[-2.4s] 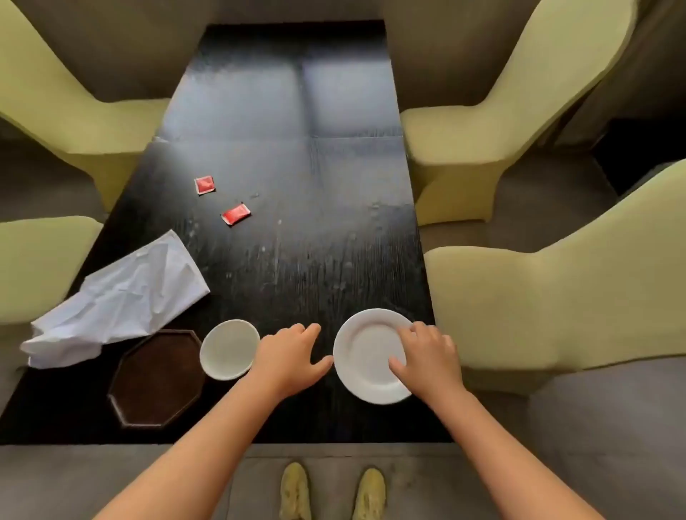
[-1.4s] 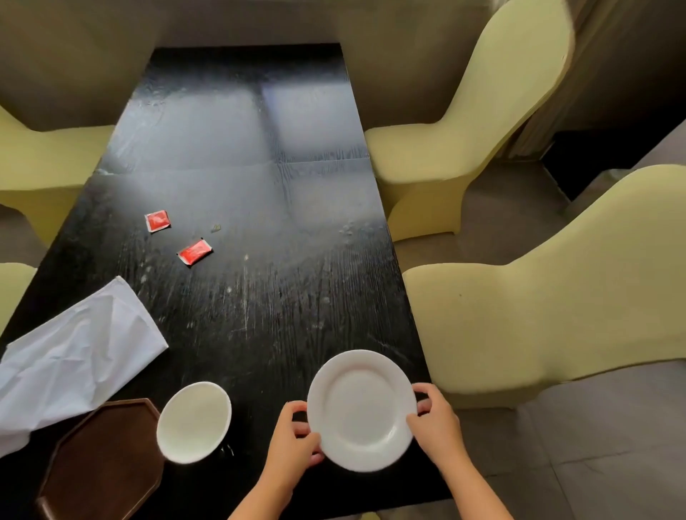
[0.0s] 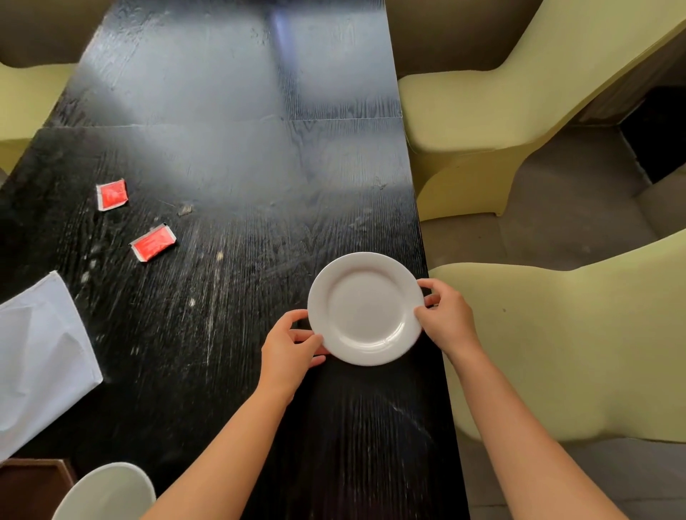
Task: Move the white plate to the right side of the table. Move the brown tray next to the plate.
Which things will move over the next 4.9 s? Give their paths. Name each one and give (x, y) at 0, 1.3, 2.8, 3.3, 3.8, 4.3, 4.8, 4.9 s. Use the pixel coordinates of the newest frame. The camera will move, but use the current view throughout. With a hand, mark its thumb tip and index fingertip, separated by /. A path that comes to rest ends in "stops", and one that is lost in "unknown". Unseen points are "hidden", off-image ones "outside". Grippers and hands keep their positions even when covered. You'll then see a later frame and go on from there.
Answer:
brown octagonal tray: (30, 493) (30, 493) outside outside outside (110, 407) (344, 229) (355, 208)
left hand: (321, 336)/(313, 312) outside outside outside outside outside (282, 252)/(280, 209) (296, 228)/(295, 190)
right hand: (422, 309)/(412, 284) outside outside/(29, 505) outside/(39, 492) outside (177, 442)/(191, 380) (407, 234)/(404, 212) (415, 218)/(413, 198)

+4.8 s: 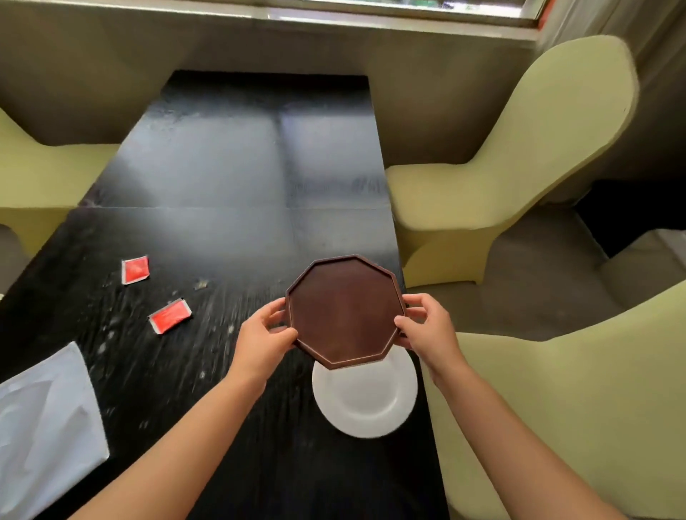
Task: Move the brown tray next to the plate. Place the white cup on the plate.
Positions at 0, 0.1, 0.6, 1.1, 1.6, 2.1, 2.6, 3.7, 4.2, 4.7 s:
brown octagonal tray: (345, 312) (355, 292) (363, 272) (357, 283) stops
left hand: (294, 334)/(293, 295) (305, 311)/(305, 277) (319, 280)/(325, 259) (313, 295)/(325, 275) (319, 296)/(317, 277) (316, 284)/(307, 276) (117, 347)/(95, 323) outside outside outside/(111, 509)
right hand: (399, 319)/(396, 301) (405, 304)/(402, 288) (402, 287)/(401, 278) (397, 294)/(393, 287) (397, 295)/(394, 288) (374, 291)/(376, 281) (190, 336)/(205, 300) outside outside outside/(209, 517)

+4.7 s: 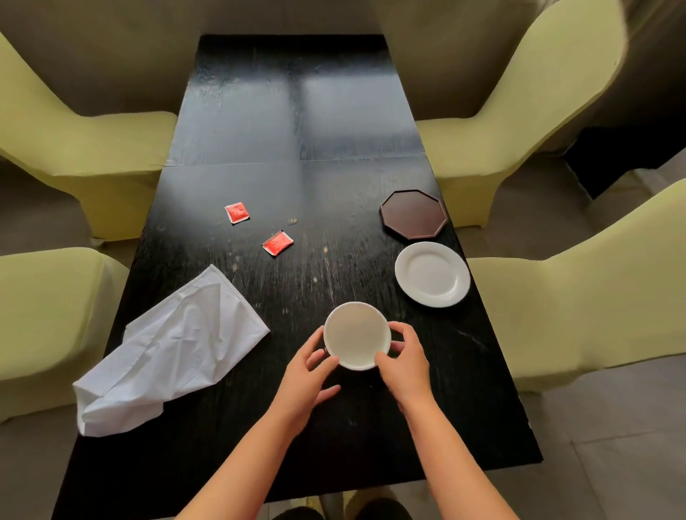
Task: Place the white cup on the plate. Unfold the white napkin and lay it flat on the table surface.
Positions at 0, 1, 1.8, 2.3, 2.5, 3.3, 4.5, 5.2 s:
cup, white inside and black outside: (357, 336) (438, 263) (438, 266) (437, 268) (436, 268) (442, 266) stops
white cloth napkin: (174, 352) (174, 352) (174, 352) (174, 352) (174, 352) (174, 352) (174, 352) (197, 350)
left hand: (342, 354)/(328, 322) (426, 263)/(418, 252) (428, 268)/(424, 252) (425, 270)/(423, 253) (425, 270)/(423, 253) (400, 243)/(382, 224) (113, 358)/(109, 340) (126, 334)/(133, 342)
right hand: (375, 353)/(384, 323) (461, 268)/(460, 250) (458, 271)/(460, 251) (458, 272)/(460, 255) (458, 271)/(460, 255) (420, 239)/(415, 220) (192, 315)/(196, 294) (214, 292)/(212, 292)

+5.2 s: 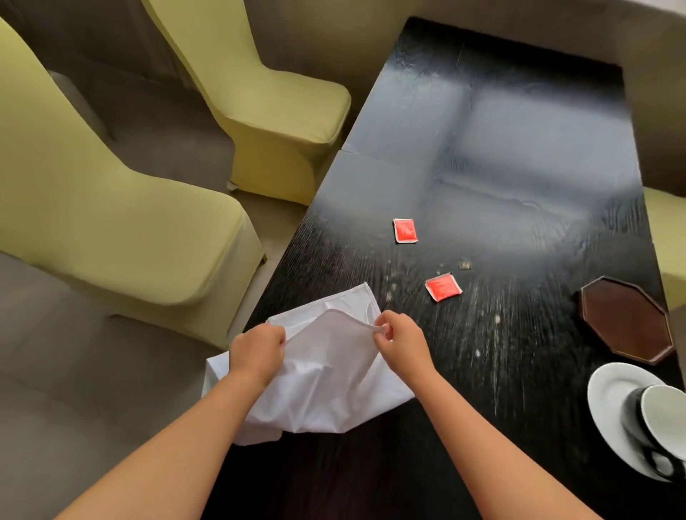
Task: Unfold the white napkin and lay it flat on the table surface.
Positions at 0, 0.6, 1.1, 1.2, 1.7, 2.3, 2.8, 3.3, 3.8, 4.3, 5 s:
white cloth napkin: (319, 370) (307, 312) (447, 294) (468, 316) (526, 269) (478, 370) (418, 418) (414, 428) (416, 441) stops
left hand: (275, 337)/(278, 348) (252, 220)/(256, 223) (287, 171)/(309, 166) (320, 201)/(336, 200) outside (310, 410)/(320, 394) outside outside outside outside/(376, 496) (406, 494)/(410, 450)
right hand: (377, 330)/(375, 329) (462, 290)/(472, 296) outside outside outside outside outside outside outside outside (409, 488)/(421, 448)

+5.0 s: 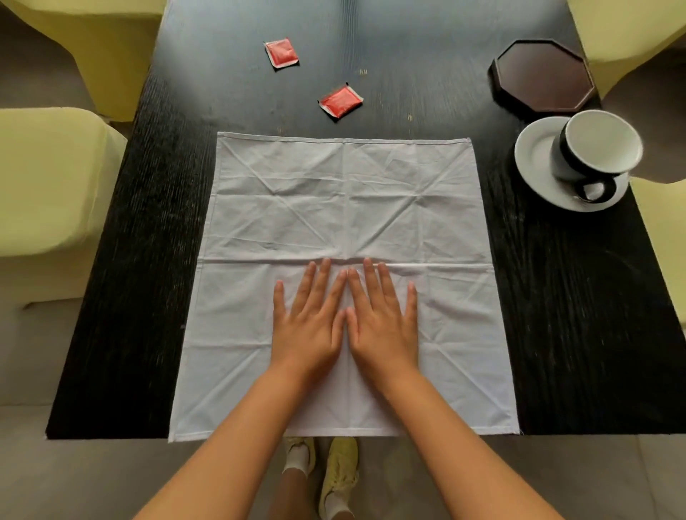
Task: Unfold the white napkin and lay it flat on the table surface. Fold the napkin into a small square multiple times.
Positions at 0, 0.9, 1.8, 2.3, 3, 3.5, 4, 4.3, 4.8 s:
white cloth napkin: (345, 266) (345, 266) (345, 266) (345, 266) (348, 279) (350, 281) (345, 235) (345, 221) (346, 213)
left hand: (342, 309)/(340, 271) (334, 228)/(338, 201) (268, 160)/(249, 125) (261, 266)/(246, 225) (176, 460)/(205, 412) (171, 390)/(177, 376) (190, 187)/(189, 182) (205, 156)/(203, 154) (215, 144)/(212, 149)
right hand: (347, 307)/(352, 266) (357, 225)/(364, 188) (428, 159)/(455, 129) (426, 256)/(439, 222) (507, 450)/(492, 410) (534, 379)/(532, 377) (504, 193)/(502, 191) (477, 161)/(477, 162) (473, 154)/(472, 157)

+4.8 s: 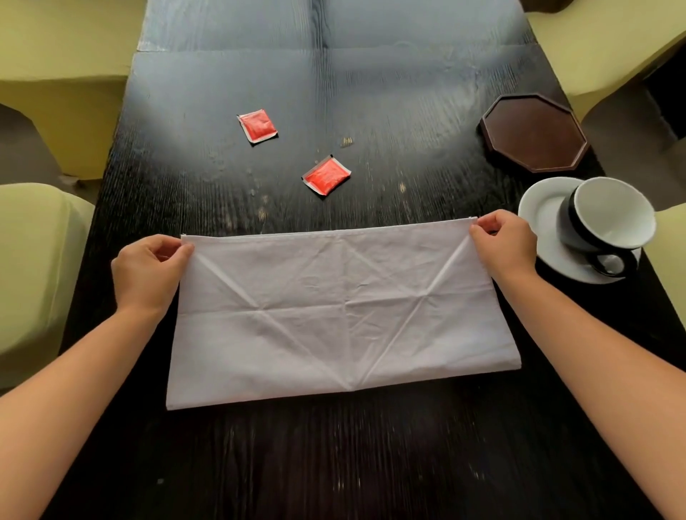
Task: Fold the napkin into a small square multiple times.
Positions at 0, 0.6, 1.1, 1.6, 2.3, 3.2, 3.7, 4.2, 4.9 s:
white cloth napkin: (344, 306) (344, 302) (344, 302) (344, 302) (344, 302) (343, 305) (347, 314) (310, 328) (276, 308)
left hand: (188, 241)/(185, 243) (276, 239)/(260, 194) (289, 266)/(287, 227) (228, 261)/(201, 223) (295, 346)/(280, 299) (353, 405)/(330, 344) (391, 396)/(356, 334) (347, 236)/(355, 266) (213, 255)/(216, 254)
right hand: (475, 226)/(473, 227) (392, 235)/(395, 199) (394, 252)/(401, 214) (437, 260)/(457, 222) (405, 329)/(416, 284) (506, 351)/(512, 360) (511, 347)/(511, 335) (367, 334)/(364, 336) (203, 381)/(198, 384)

